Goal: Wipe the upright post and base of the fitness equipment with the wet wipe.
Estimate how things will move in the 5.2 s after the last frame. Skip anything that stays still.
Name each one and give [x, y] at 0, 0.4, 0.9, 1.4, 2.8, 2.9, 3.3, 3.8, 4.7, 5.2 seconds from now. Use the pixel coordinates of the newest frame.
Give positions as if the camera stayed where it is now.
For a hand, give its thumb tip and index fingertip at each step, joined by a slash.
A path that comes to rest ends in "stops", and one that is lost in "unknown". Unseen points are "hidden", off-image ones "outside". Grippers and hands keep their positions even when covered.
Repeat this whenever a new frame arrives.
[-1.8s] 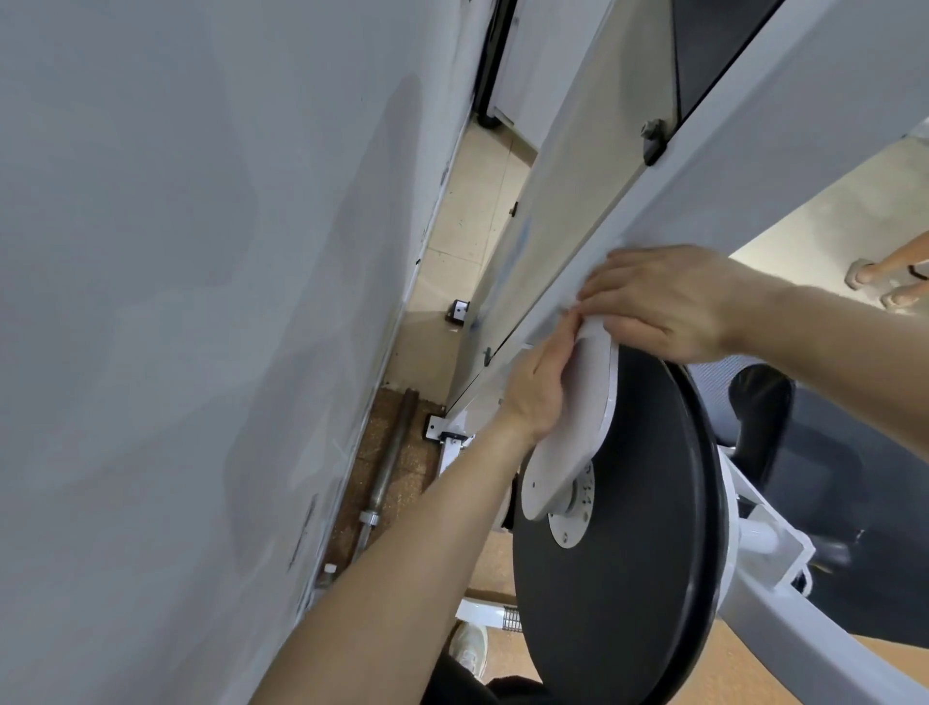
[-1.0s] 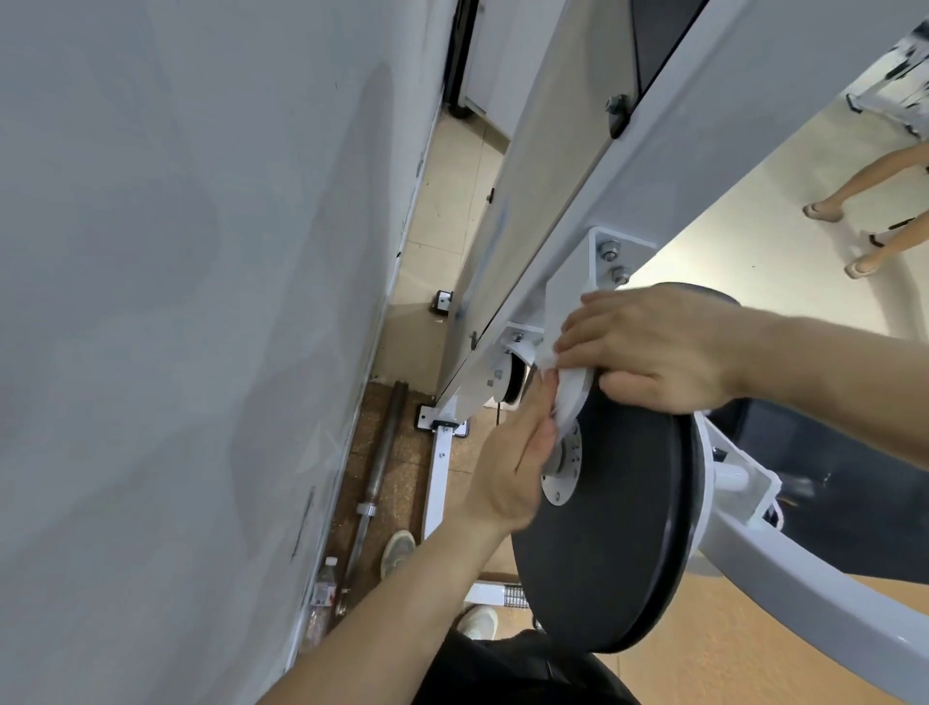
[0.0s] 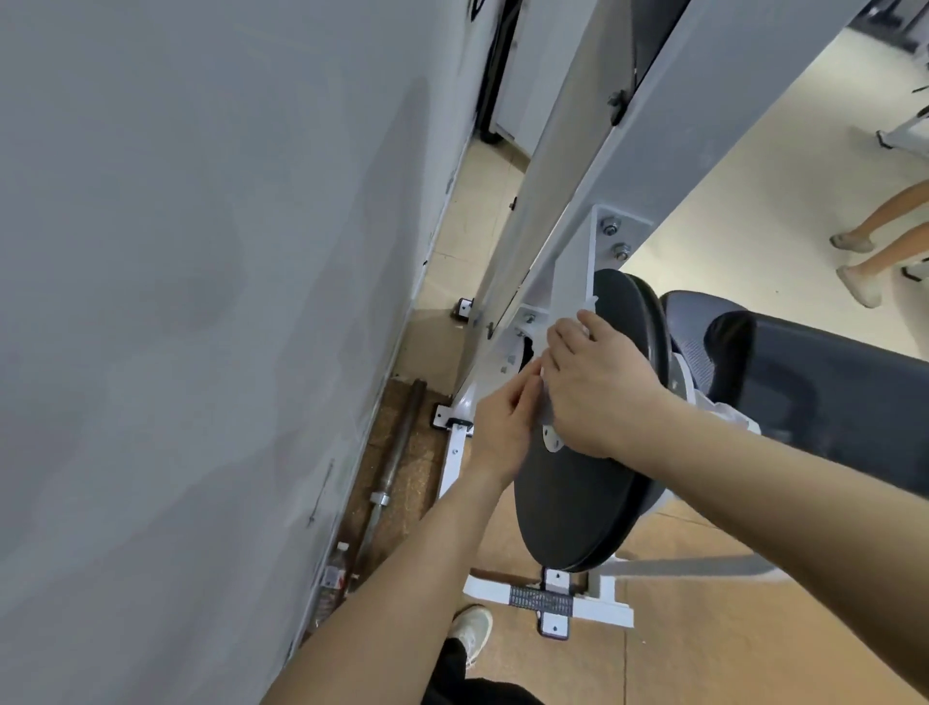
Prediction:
white wet wipe: [546, 369] [553, 327] [567, 303] [567, 281] [608, 265] [611, 253] [651, 233] [620, 228] [608, 200] [616, 186]
left hand: [539, 376]/[544, 357] [539, 348]/[544, 335] [550, 342]/[549, 336] [542, 351]/[544, 338] [605, 271]/[605, 253] [612, 258]/[607, 241] [654, 234]/[649, 222] [586, 205]/[594, 199] [601, 197]/[603, 193] [620, 186]/[610, 190]
right hand: [549, 404]/[552, 352] [544, 391]/[552, 360] [603, 275]/[574, 259] [611, 243]/[589, 223] [662, 265]/[644, 234] [640, 262]/[625, 222] [647, 251]/[658, 219] [637, 239]/[637, 244] [615, 222]/[630, 219] [623, 201]/[634, 206]

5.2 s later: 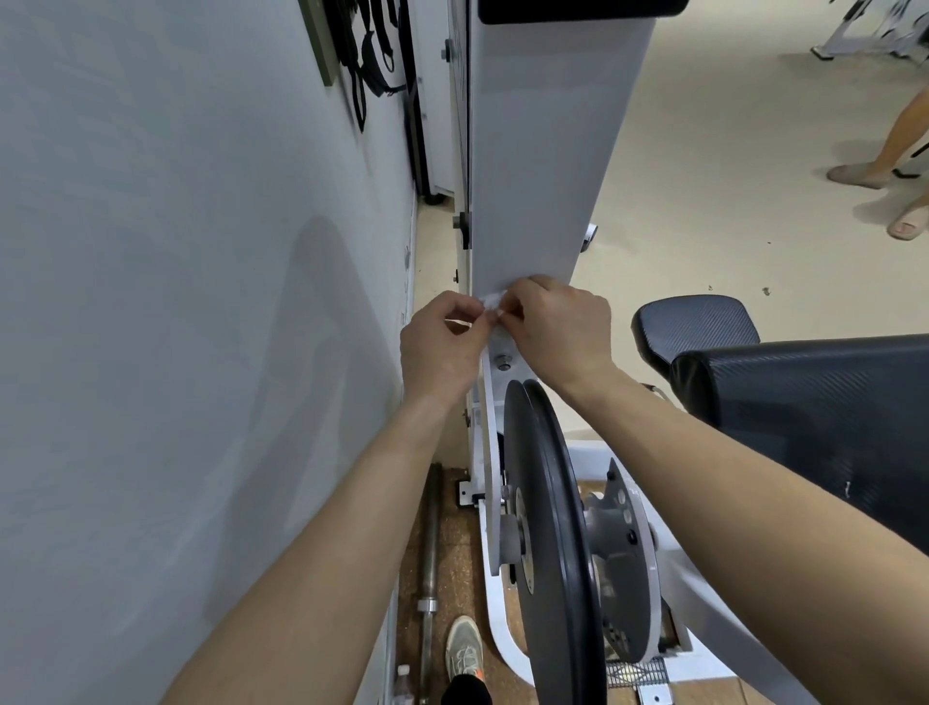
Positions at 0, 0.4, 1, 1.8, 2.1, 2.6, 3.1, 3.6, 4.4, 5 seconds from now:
white wet wipe: [492, 304] [507, 352] [508, 630] outside outside outside [450, 659] [465, 556] [481, 493] [490, 458]
left hand: [493, 306]/[485, 312] [470, 354]/[476, 348] [460, 593]/[460, 585] outside outside outside [429, 620]/[434, 624] [453, 524]/[455, 531] [453, 476]/[459, 474] [465, 446]/[452, 450]
right hand: [507, 311]/[520, 312] [528, 357]/[532, 347] [554, 609]/[581, 605] outside outside outside [472, 634]/[475, 655] [477, 548]/[484, 562] [502, 489]/[501, 488] [514, 449]/[519, 458]

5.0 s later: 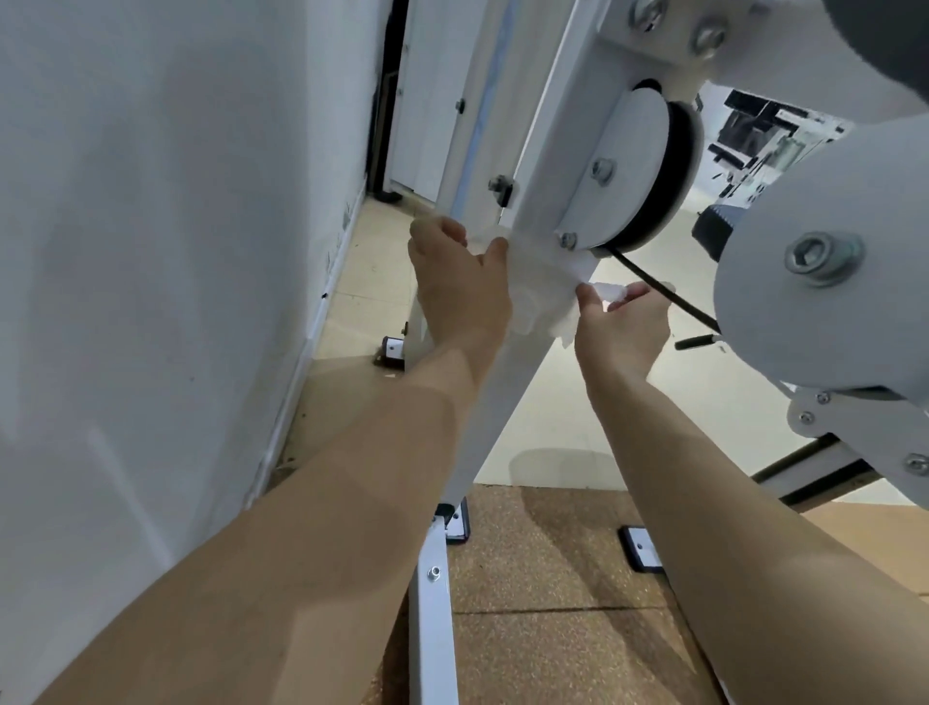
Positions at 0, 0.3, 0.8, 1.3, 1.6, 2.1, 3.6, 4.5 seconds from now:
white wet wipe: [540, 286] [545, 283] [509, 316] [486, 360] [473, 397] [440, 467] [532, 276] [534, 281]
left hand: [494, 236]/[464, 236] [490, 232]/[501, 233] [513, 299]/[482, 278] [485, 359]/[459, 327] [460, 395]/[442, 365] [431, 465]/[420, 448] [502, 265]/[513, 268] [503, 259]/[501, 280]
right hand: [588, 282]/[603, 292] [586, 273]/[586, 289] [547, 317]/[538, 338] [514, 358]/[521, 369] [502, 387]/[507, 392] [464, 460]/[469, 469] [565, 268]/[560, 290] [568, 263]/[566, 281]

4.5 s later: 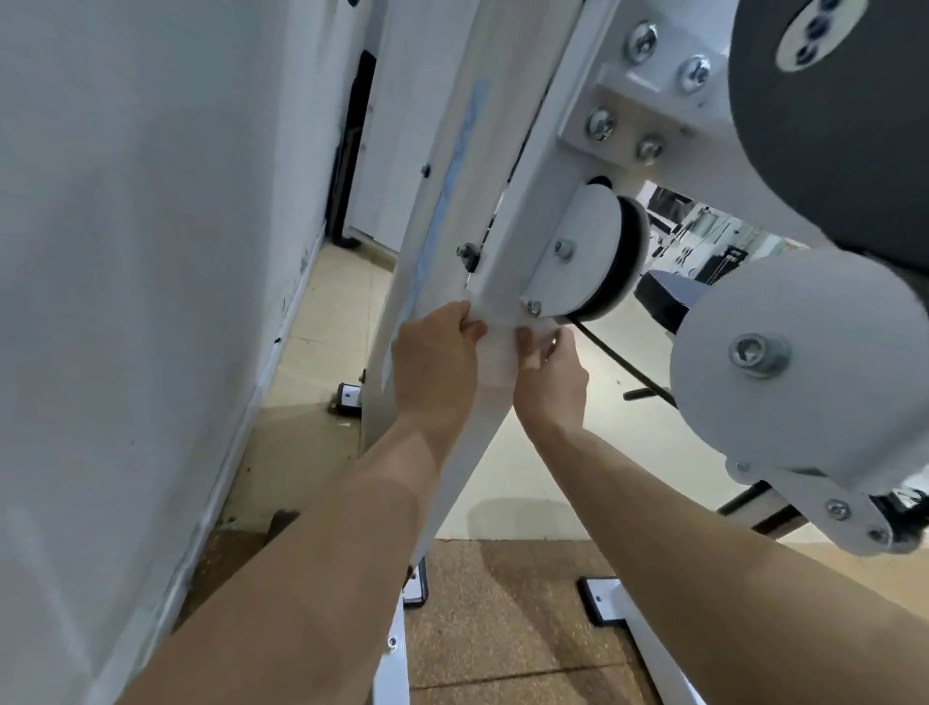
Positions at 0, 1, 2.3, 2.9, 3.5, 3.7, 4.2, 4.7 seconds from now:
white wet wipe: [499, 342] [554, 447] [687, 335] outside [928, 530] outside [903, 469] [849, 415]
left hand: [471, 320]/[469, 340] [536, 420]/[538, 390] [666, 345]/[676, 309] outside [769, 476]/[829, 453] [772, 490]/[825, 465] [879, 405]/[888, 342] [849, 413]/[828, 386]
right hand: [531, 325]/[529, 341] [574, 486]/[545, 487] outside outside outside outside outside outside/[908, 401]

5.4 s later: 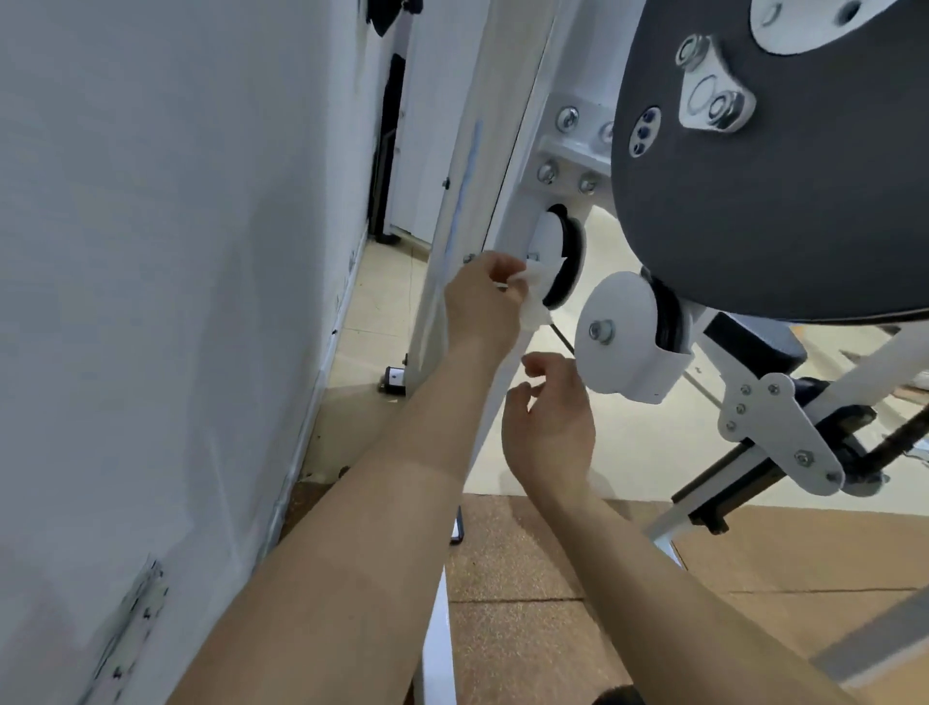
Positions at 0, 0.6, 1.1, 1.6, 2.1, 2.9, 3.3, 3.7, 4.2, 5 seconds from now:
white wet wipe: [534, 291] [530, 278] [526, 288] [521, 268] [546, 210] [544, 231] [551, 221] [540, 229] [522, 294] [522, 251]
left hand: [513, 279]/[521, 269] [521, 281]/[523, 284] [530, 294]/[522, 300] [514, 277]/[519, 278] [532, 219]/[557, 219] [530, 237]/[539, 244] [557, 228]/[552, 232] [531, 235]/[532, 241] [524, 302]/[517, 312] [511, 241]/[514, 246]
right hand: [529, 383]/[525, 355] [515, 358]/[515, 325] [517, 351]/[516, 326] [509, 361]/[510, 330] [524, 353]/[537, 302] unknown

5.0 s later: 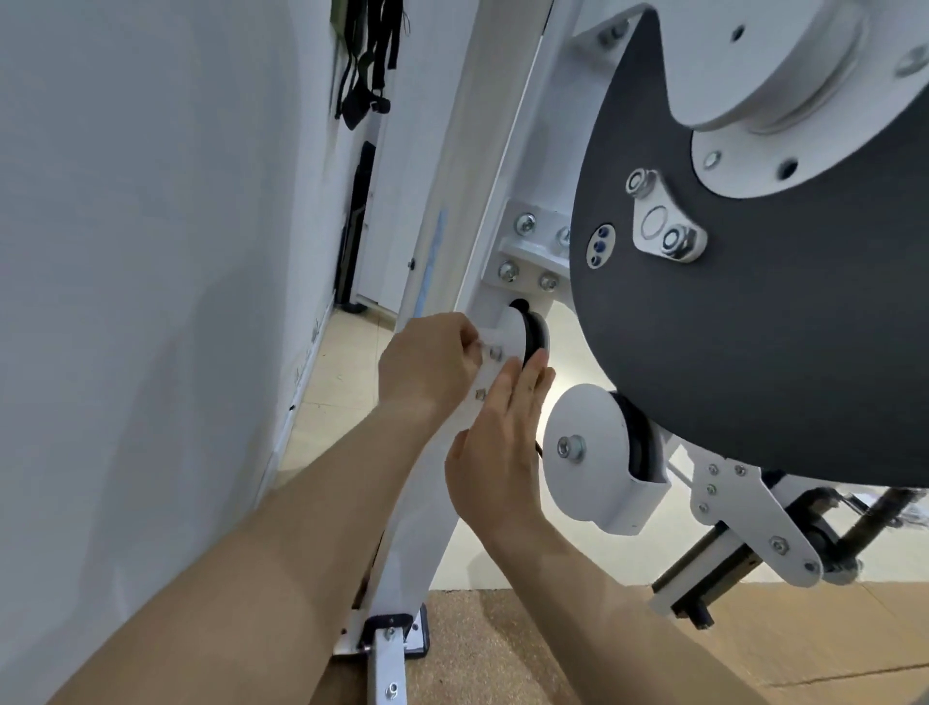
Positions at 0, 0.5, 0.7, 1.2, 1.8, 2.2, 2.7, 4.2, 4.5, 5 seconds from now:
white wet wipe: [486, 346] [364, 357] [362, 286] hidden hidden outside outside outside outside outside
left hand: [475, 337]/[478, 340] [339, 336]/[346, 343] [355, 284]/[359, 290] unknown
right hand: [475, 431]/[522, 359] [389, 405]/[396, 332] [388, 301]/[381, 242] outside unknown

